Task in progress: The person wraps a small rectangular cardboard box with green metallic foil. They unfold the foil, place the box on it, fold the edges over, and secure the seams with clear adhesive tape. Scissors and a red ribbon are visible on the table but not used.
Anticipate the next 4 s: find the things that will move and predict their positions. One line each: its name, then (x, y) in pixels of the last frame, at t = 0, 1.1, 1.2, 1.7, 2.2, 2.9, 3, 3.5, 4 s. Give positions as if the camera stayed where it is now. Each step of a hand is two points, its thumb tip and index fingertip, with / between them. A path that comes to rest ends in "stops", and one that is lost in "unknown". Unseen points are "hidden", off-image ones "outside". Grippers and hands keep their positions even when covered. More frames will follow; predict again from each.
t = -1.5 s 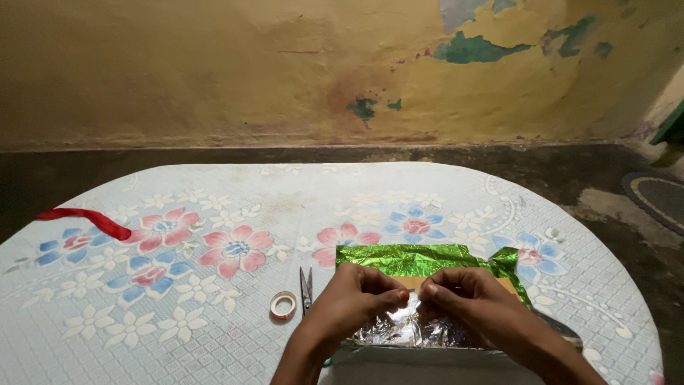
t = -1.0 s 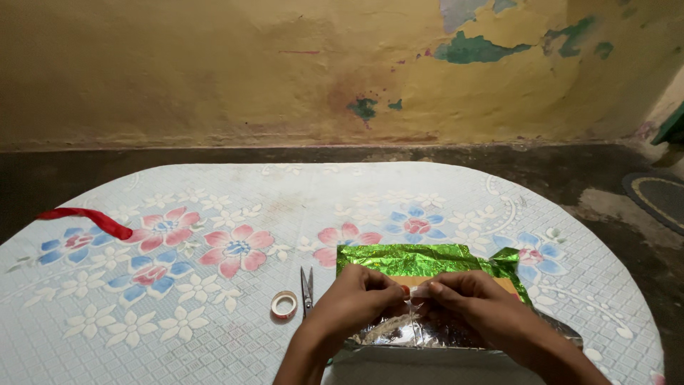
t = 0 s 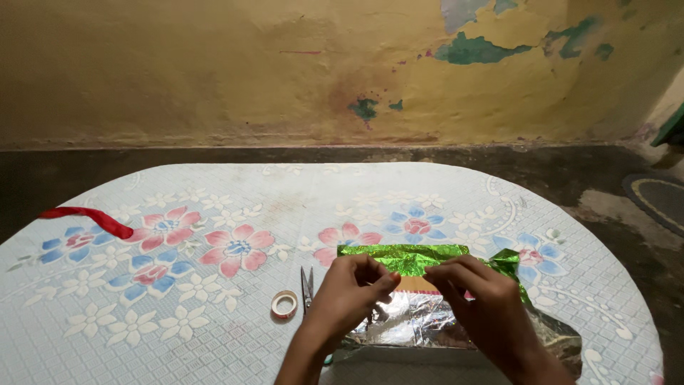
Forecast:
strip of clear adhesive tape: (411, 277) (418, 284) stops
left hand: (398, 276)/(391, 284) (408, 287)/(411, 286) (409, 297)/(409, 283) (412, 295)/(410, 285) (415, 299)/(416, 295) (417, 296)/(417, 302) (415, 294)/(417, 301) (410, 286)/(412, 294) (406, 289)/(411, 293)
right hand: (431, 279)/(428, 271) (430, 289)/(426, 277) (427, 279)/(430, 265) (429, 281)/(426, 273) (432, 280)/(428, 275) (432, 283)/(427, 281) (432, 277)/(423, 279) (441, 274)/(428, 279) (433, 285)/(427, 290)

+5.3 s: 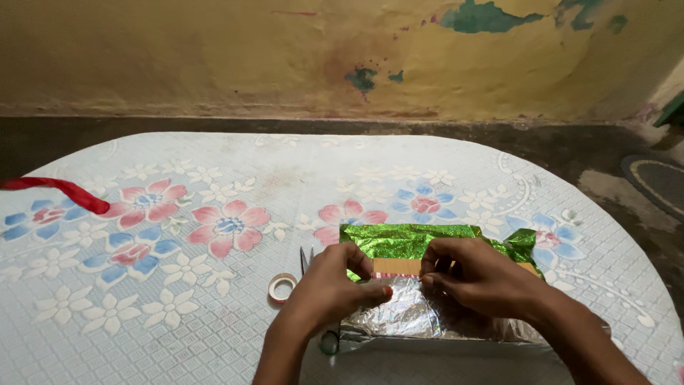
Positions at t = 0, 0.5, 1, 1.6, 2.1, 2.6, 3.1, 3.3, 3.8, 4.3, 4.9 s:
left hand: (389, 294)/(367, 279) (377, 287)/(373, 282) (372, 278)/(366, 276) (372, 281)/(367, 272) (375, 280)/(369, 267) (374, 278)/(367, 268) (372, 281)/(366, 267) stops
right hand: (422, 280)/(430, 279) (425, 276)/(427, 274) (417, 277)/(424, 274) (415, 285)/(421, 272) (418, 250)/(425, 245) (403, 268)/(426, 249) (400, 291)/(417, 250) (410, 298)/(413, 247) (413, 297)/(415, 237) (400, 274)/(419, 243) (410, 305)/(404, 242)

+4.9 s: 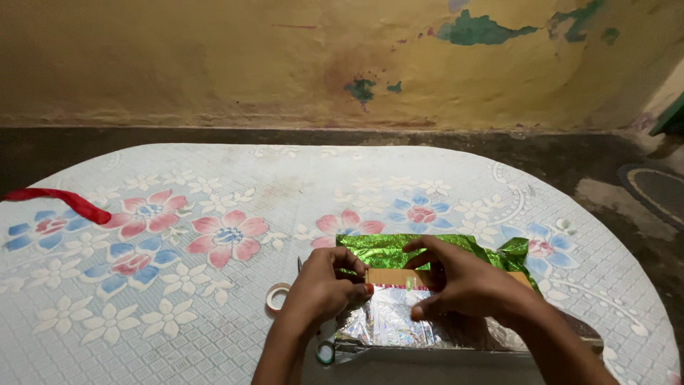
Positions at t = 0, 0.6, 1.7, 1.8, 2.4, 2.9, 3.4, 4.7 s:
left hand: (368, 292)/(364, 278) (370, 291)/(365, 278) (401, 265)/(390, 279) (400, 263)/(389, 281) (401, 261)/(387, 281) (398, 262)/(383, 283) (400, 261)/(386, 280) (398, 259)/(386, 276)
right hand: (407, 314)/(401, 252) (405, 274)/(410, 259) (474, 282)/(475, 269) (468, 295)/(478, 274) (473, 267)/(477, 273) (475, 278)/(469, 277) (475, 277)/(465, 275) (476, 294)/(468, 275)

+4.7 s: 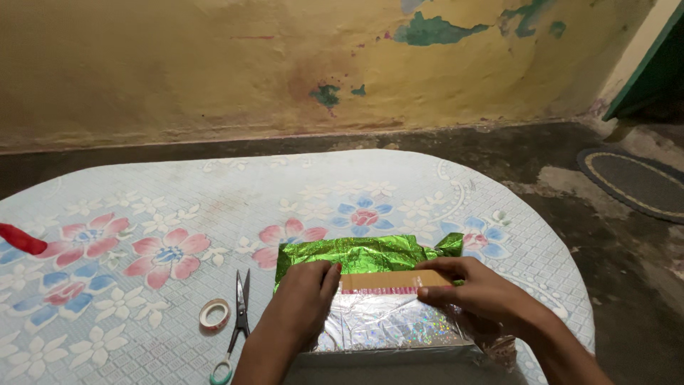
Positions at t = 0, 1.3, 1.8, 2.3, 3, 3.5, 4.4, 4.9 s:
left hand: (339, 265)/(332, 282) (338, 266)/(330, 286) (339, 264)/(330, 285) (335, 271)/(333, 272) (349, 253)/(341, 268) (384, 244)/(366, 272) (378, 252)/(365, 267) (338, 238)/(338, 234)
right hand: (419, 292)/(416, 274) (432, 304)/(419, 269) (418, 296)/(419, 272) (430, 283)/(427, 277) (366, 309)/(376, 272) (368, 278)/(373, 289) (362, 338)/(366, 285) (362, 336)/(360, 275)

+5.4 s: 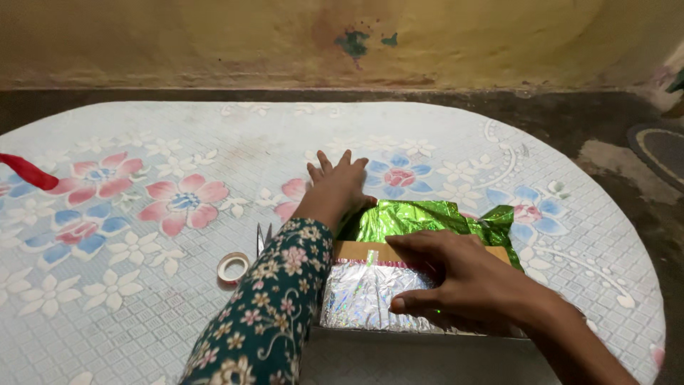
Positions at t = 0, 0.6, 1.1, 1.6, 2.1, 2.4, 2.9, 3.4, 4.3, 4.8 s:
green and silver metallic foil sheet: (413, 272) (413, 271) (413, 271) (412, 264) (410, 281) (404, 279) (410, 280) (414, 281) (402, 271) (396, 261)
small rectangular cardboard box: (417, 273) (417, 273) (417, 273) (417, 273) (415, 285) (410, 283) (410, 284) (416, 285) (403, 276) (397, 265)
left hand: (376, 206)/(366, 158) (376, 203)/(362, 172) (373, 203)/(360, 187) (372, 198)/(371, 192) (385, 266)/(377, 257) (363, 270)/(386, 253) (339, 271)/(366, 260) (313, 283)/(336, 269) (349, 326)/(329, 272) (351, 305)/(338, 249)
right hand: (391, 306)/(392, 238) (387, 304)/(390, 237) (385, 302)/(390, 240) (389, 299)/(394, 238) (394, 309)/(400, 225) (415, 257)/(395, 229) (467, 265)/(463, 241) (506, 279)/(487, 272) (455, 321)/(442, 255) (445, 309)/(442, 256)

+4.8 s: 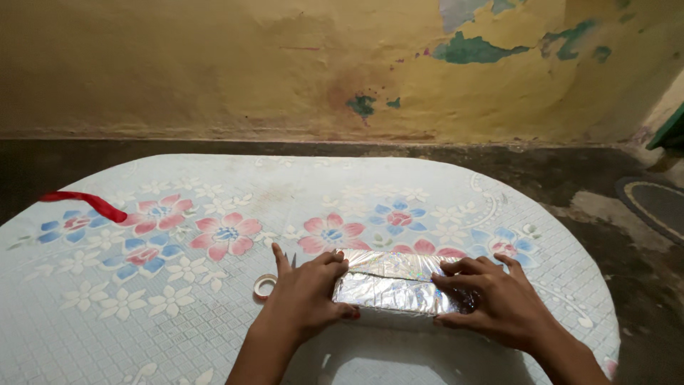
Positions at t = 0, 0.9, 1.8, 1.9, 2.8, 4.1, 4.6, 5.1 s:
left hand: (358, 317)/(348, 271) (331, 235)/(308, 229) (378, 283)/(364, 257) (390, 316)/(374, 278) (374, 317)/(367, 240) (354, 276)/(360, 259) (344, 282)/(355, 272) (350, 291)/(359, 287)
right hand: (436, 322)/(434, 278) (439, 323)/(429, 281) (434, 322)/(429, 281) (434, 321)/(429, 276) (438, 316)/(438, 280) (455, 290)/(444, 268) (457, 295)/(447, 281) (455, 299)/(457, 293)

